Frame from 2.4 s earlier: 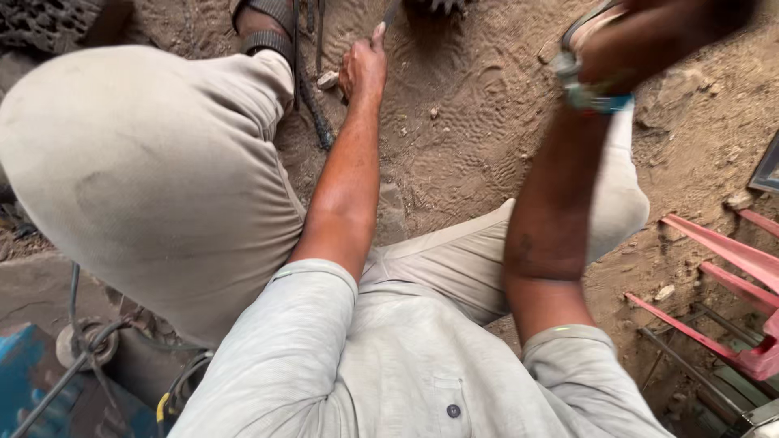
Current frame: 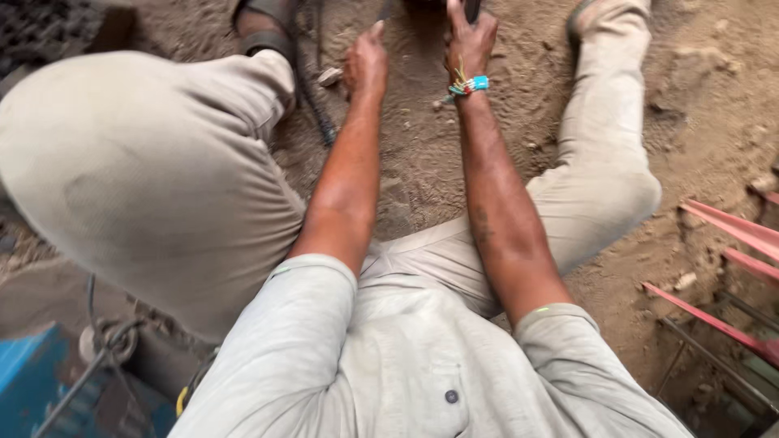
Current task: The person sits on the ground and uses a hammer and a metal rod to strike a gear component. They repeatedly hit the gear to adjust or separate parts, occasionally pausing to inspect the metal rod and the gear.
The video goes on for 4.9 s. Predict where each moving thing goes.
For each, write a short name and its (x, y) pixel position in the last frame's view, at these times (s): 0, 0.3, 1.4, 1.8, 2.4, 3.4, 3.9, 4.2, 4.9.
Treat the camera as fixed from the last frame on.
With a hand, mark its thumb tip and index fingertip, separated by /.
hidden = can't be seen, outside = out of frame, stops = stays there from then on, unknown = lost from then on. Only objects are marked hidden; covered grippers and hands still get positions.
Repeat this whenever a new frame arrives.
hammer with dark handle: (471, 10) (467, 16) (456, 37) (450, 41) (447, 46) (459, 26) (443, 31) (475, 20) (481, 23)
left hand: (373, 21)/(378, 32) (375, 19)/(377, 30) (391, 18)/(383, 37) (391, 15)/(394, 48) (387, 12)/(399, 35) (386, 14)/(392, 45) (385, 14)/(386, 37) (386, 14)/(389, 44) (381, 13)/(380, 54)

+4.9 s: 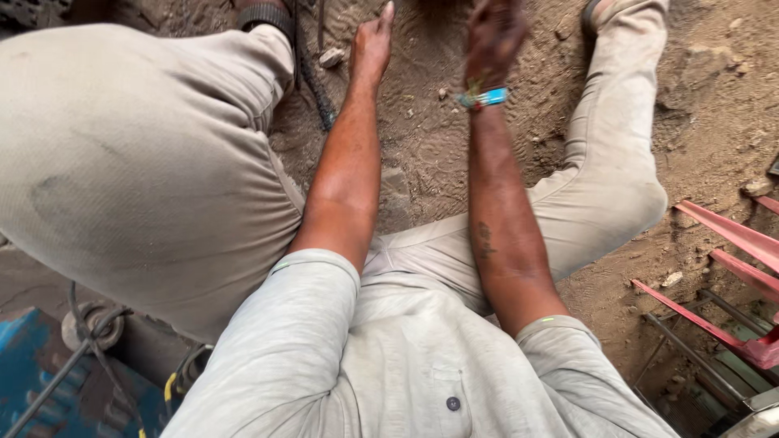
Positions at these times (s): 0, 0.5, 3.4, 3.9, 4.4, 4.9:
hammer with dark handle: (499, 10) (474, 13) (466, 0) (458, 11) (471, 12) (485, 12)
left hand: outside/(387, 36) outside/(390, 33) (371, 1)/(374, 23) (374, 9)/(376, 23) (371, 11)/(376, 25) (392, 3)/(393, 37)
right hand: (515, 0)/(480, 17) outside/(459, 30) outside/(452, 22) outside/(457, 6) unknown

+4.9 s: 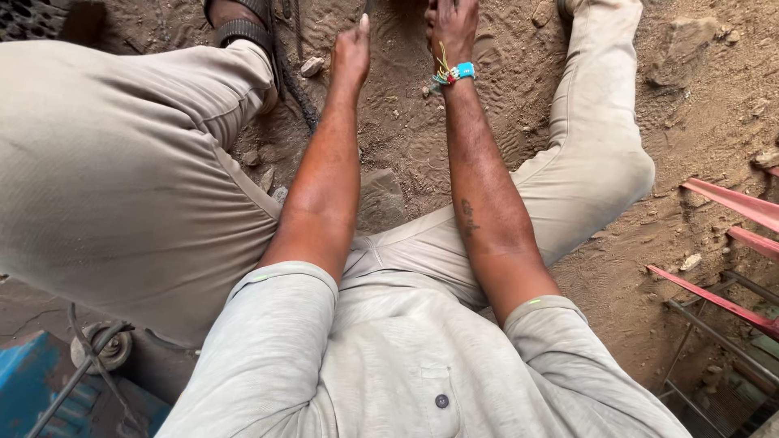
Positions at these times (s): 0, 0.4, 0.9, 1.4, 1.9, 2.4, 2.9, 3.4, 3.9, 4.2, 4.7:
hammer with dark handle: (455, 5) (467, 6) (450, 3) (439, 8) (431, 12) (426, 15) (424, 24) (447, 22) (461, 12) (426, 20) (427, 19)
left hand: (365, 6)/(371, 40) (366, 7)/(367, 44) (366, 2)/(365, 45) (362, 6)/(371, 37) (362, 9)/(357, 16) outside/(371, 16) (357, 5)/(362, 23) (355, 15)/(358, 31) (353, 9)/(359, 29) (350, 11)/(356, 28) (348, 17)/(348, 15)
right hand: outside outside outside/(432, 3) outside/(423, 24) outside/(420, 38) (428, 3)/(416, 39) (413, 1)/(412, 28) outside/(434, 1) outside/(446, 1) outside/(422, 9) outside

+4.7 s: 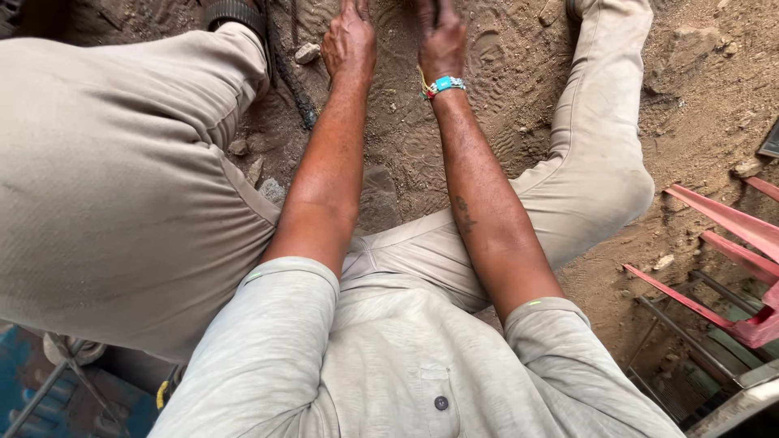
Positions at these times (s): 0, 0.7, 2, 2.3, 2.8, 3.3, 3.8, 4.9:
hammer with dark handle: (436, 12) (447, 10) (462, 7) (447, 13) (454, 16) (438, 20) (442, 21) (470, 16)
flat metal rod: hidden hidden hidden hidden (370, 55) (367, 59) (365, 61) (334, 88)
left hand: (352, 2)/outside outside/(353, 1) outside/(353, 4) outside/(361, 3) outside/(388, 25) outside/(387, 23) outside/(386, 24) outside/(354, 3)
right hand: outside outside/(440, 12) outside outside/(433, 10) outside/(434, 18) outside/(421, 27) outside/(423, 25) outside

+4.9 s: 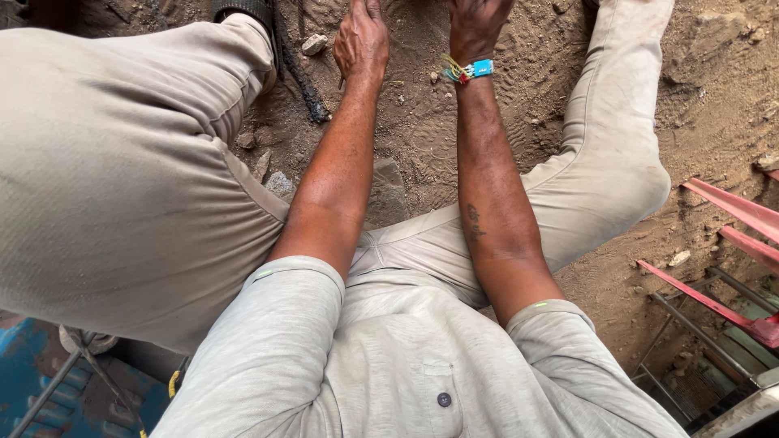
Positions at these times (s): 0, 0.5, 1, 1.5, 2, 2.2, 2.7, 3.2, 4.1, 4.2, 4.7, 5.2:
hammer with dark handle: (482, 4) (442, 13) (443, 6) (460, 1) outside (447, 1) (440, 2) (467, 4) (460, 1) stops
flat metal rod: (342, 80) (341, 81) (343, 81) (343, 83) (362, 18) outside outside (376, 55) (374, 66) (374, 75) stops
left hand: outside outside outside outside/(366, 3) outside outside/(363, 3) outside/(362, 2) outside/(396, 14) stops
right hand: outside outside/(438, 3) outside outside outside outside/(437, 6) outside outside unknown

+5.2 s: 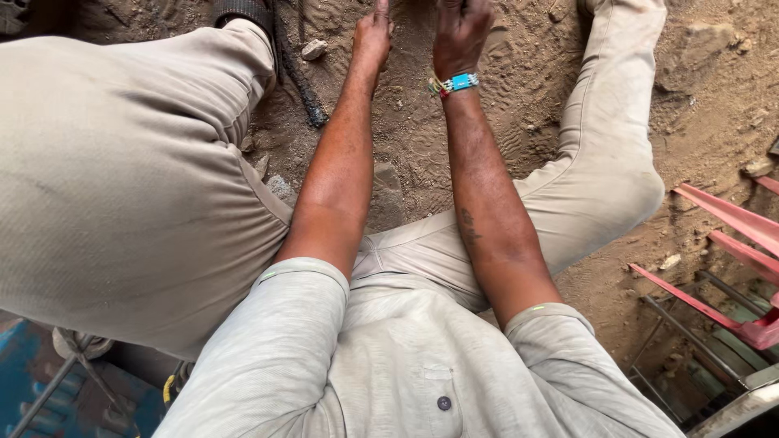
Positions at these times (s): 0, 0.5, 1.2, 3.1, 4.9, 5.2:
hammer with dark handle: (464, 7) (456, 6) (458, 8) (458, 17) (442, 4) hidden
flat metal rod: (375, 83) (373, 78) (371, 83) hidden outside (381, 0)
left hand: outside/(396, 21) outside/(393, 21) outside/(392, 18) outside/(370, 12) outside/(374, 14) outside/(365, 4)
right hand: outside/(445, 8) outside/(445, 3) outside outside outside/(440, 2) unknown

